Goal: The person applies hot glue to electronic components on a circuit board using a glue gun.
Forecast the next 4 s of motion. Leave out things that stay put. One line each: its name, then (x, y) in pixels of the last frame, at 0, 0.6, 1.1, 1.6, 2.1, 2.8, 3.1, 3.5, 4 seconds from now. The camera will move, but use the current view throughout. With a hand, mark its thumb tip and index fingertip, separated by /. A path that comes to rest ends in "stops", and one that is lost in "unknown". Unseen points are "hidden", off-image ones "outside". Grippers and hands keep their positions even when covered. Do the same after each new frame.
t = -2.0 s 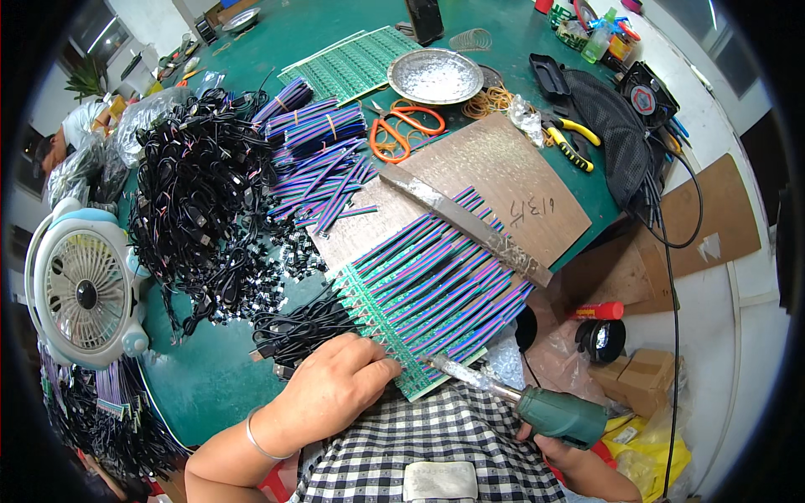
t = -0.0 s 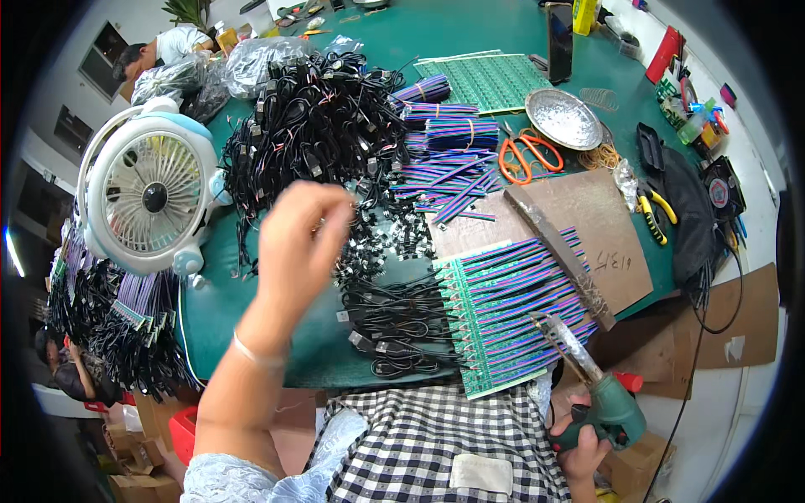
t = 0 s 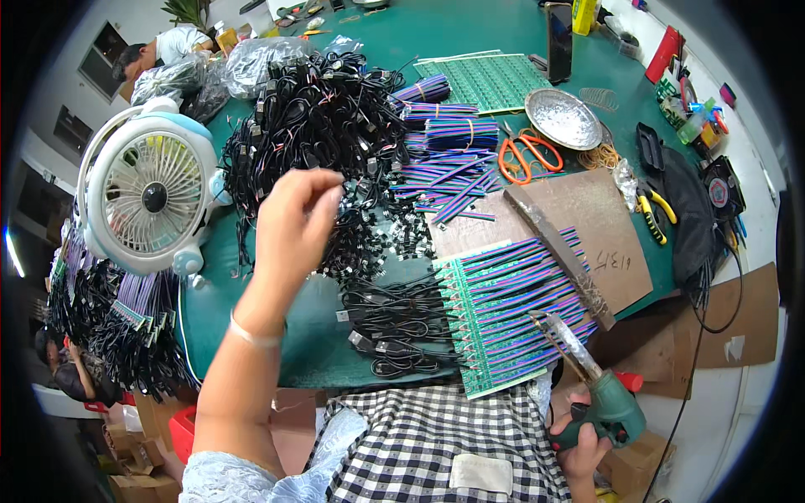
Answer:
green soldering gun: (610, 402) (602, 407) (599, 422) (587, 433) (572, 441) (562, 445) (557, 450) (567, 447) (557, 448)
black USB cable: (330, 205) (293, 141) (392, 345) (381, 344) stops
left hand: (343, 194)/(333, 182) (295, 117)/(297, 132) (438, 387)/(462, 364) (431, 378)/(459, 363) (436, 377)/(462, 360) (436, 381)/(465, 370) stops
right hand: (586, 427)/(592, 392) (574, 426)/(583, 389) (576, 442)/(582, 404) (563, 452)/(561, 420) (539, 460)/(547, 436) (535, 462)/(545, 438) (533, 463)/(541, 442) (540, 463)/(545, 442) (532, 465)/(540, 440)

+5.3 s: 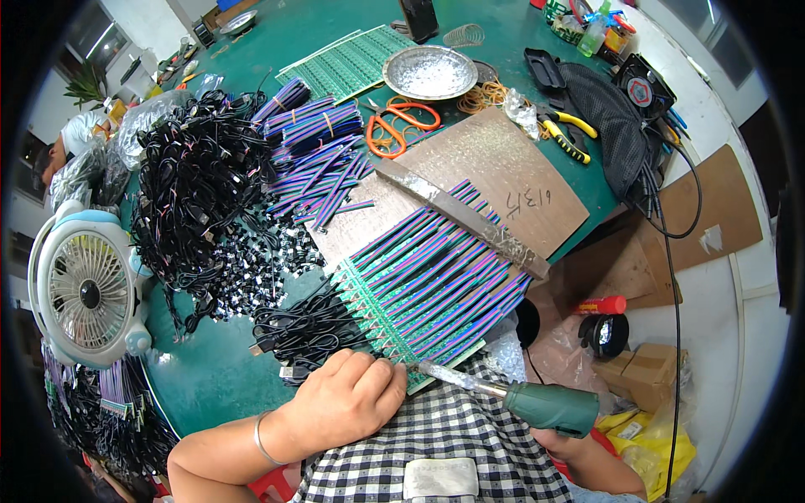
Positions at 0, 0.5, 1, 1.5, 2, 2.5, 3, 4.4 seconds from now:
green soldering gun: (546, 406) (642, 260) (602, 71) (607, 391) (555, 417) stops
right hand: (527, 432)/(524, 405) (605, 295)/(599, 239) (580, 103)/(578, 86) (576, 422)/(564, 382) (527, 443)/(529, 416) (522, 439)/(522, 416) (526, 442)/(529, 418) (520, 437)/(520, 419)

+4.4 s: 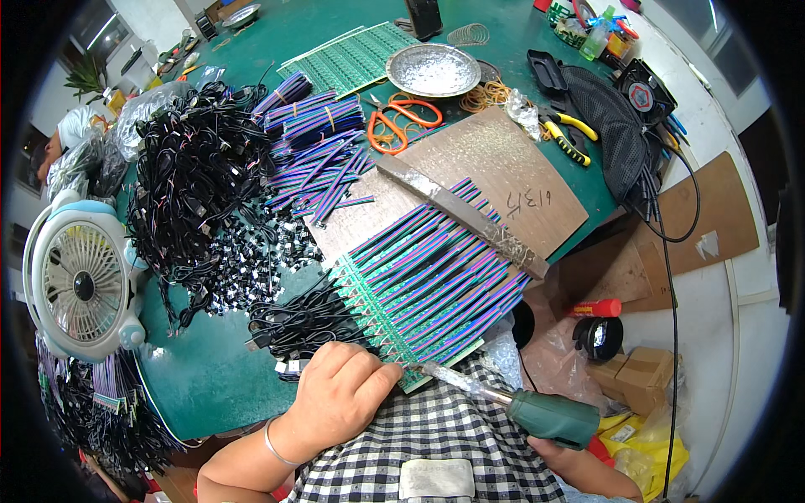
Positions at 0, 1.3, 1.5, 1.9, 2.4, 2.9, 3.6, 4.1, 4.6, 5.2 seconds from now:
green soldering gun: (548, 416) (561, 403) (563, 400) (551, 412) (551, 414) (545, 420) (579, 389) (588, 357) (581, 365) (564, 405)
black USB cable: hidden hidden hidden hidden hidden hidden hidden (221, 234) (173, 134) (320, 341)
left hand: (385, 385)/(395, 368) (393, 366)/(396, 359) (390, 375)/(397, 364) (383, 386)/(399, 368) (387, 388)/(403, 372) (387, 391)/(403, 373) (394, 390)/(411, 374) (217, 233)/(230, 220) (147, 123)/(165, 112) (392, 382)/(402, 376)
right hand: (516, 438)/(517, 419) (538, 427)/(526, 404) (541, 426)/(530, 398) (517, 437)/(520, 413) (522, 436)/(522, 414) (520, 440)/(519, 419) (531, 420)/(526, 389) (569, 389)/(562, 356) (557, 399)/(552, 359) (541, 432)/(533, 404)

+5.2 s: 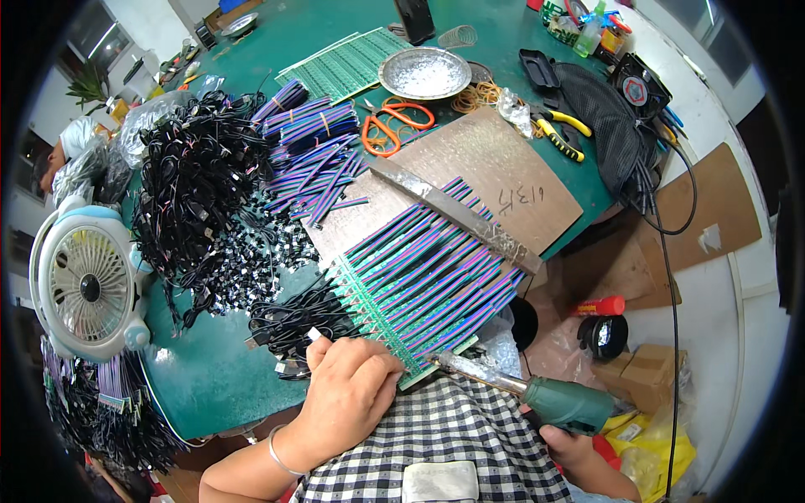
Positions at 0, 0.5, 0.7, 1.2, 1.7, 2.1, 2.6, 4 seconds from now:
green soldering gun: (563, 404) (557, 416) (553, 419) (559, 418) (549, 422) (545, 423) (573, 404) (557, 409)
right hand: (540, 431)/(533, 403) (524, 441)/(526, 415) (523, 440)/(527, 416) (524, 443)/(528, 417) (523, 448)/(527, 419) (519, 447)/(523, 418) (536, 432)/(540, 408) (534, 435)/(531, 411)

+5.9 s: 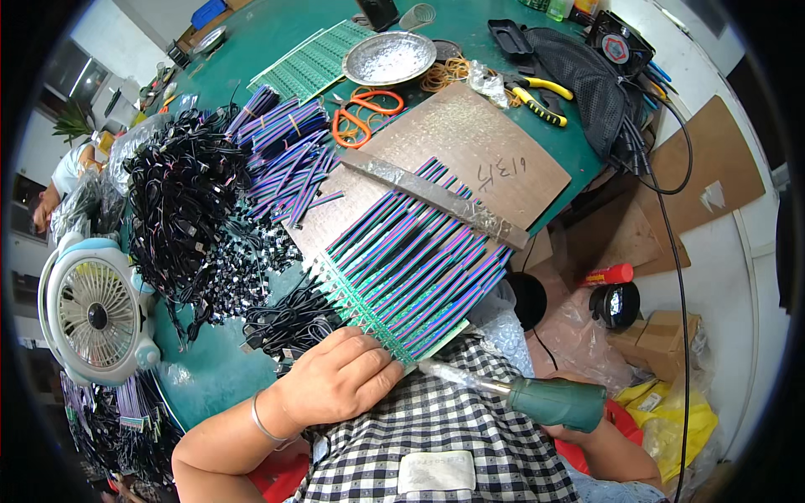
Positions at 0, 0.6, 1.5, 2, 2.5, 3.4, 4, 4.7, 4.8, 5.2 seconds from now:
green soldering gun: (551, 402) (582, 362) (595, 263) (586, 249) (601, 244) (592, 215) (587, 217) (596, 219) (594, 218) (514, 181)
green circuit board with ribbon wires and black cables: (365, 312) (365, 312) (358, 312) (362, 307) (352, 315) hidden (98, 446) (109, 435) stops
left hand: (382, 379)/(399, 363) (381, 380)/(397, 364) (381, 365)/(397, 345) (392, 363)/(397, 339) (376, 366)/(386, 352) unknown
right hand: (527, 427)/(530, 393) (553, 388)/(534, 354) (576, 302)/(557, 259) (570, 289)/(550, 247) (588, 285)/(568, 244) (580, 251)/(554, 216) (574, 242)/(551, 214) (578, 236)/(552, 215) (585, 246)/(559, 216) (518, 236)/(481, 198)

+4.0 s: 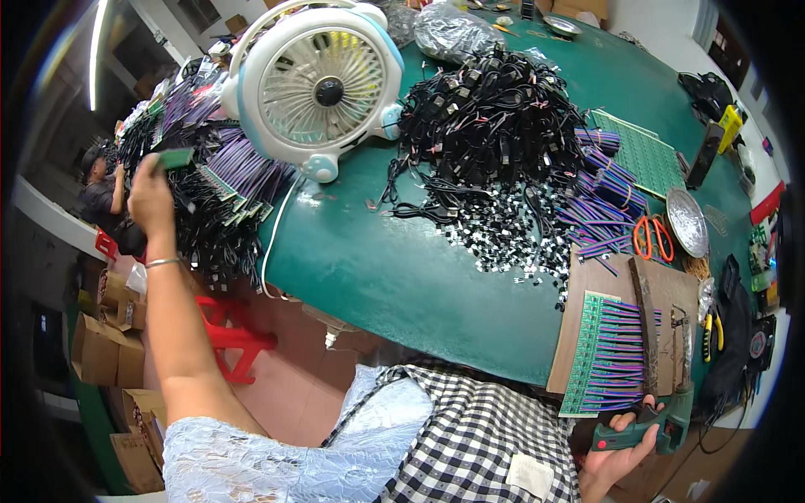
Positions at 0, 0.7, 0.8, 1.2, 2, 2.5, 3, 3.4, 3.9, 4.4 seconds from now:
green soldering gun: (673, 415) (673, 420) (674, 419) (684, 365) (658, 312) (659, 303) (655, 335) (611, 344) (616, 336) (644, 389)
green circuit board with ribbon wires and black cables: (174, 160) (214, 172) stops
green circuit board with ribbon wires: (587, 355) (587, 355) (587, 355) (587, 355) (588, 341) (574, 336) (588, 326) stops
small black and silver component: hidden hidden hidden hidden hidden hidden (546, 341) (567, 363) (569, 360) (553, 312)
left hand: (151, 167)/(147, 158) (207, 188)/(194, 169) (213, 186)/(207, 167) (526, 274)/(545, 261) (547, 334)/(558, 331) (528, 327)/(541, 321) (547, 339)/(551, 332) (561, 364)/(567, 354) (567, 360)/(565, 353) (539, 315)/(545, 306)
right hand: (658, 421)/(660, 395) (661, 420)/(658, 397) (658, 428)/(661, 401) (665, 391)/(664, 356) (642, 334)/(638, 305) (642, 328)/(631, 297) (621, 360)/(620, 332) (569, 368)/(577, 353) (571, 361)/(579, 351) (600, 395)/(593, 373)

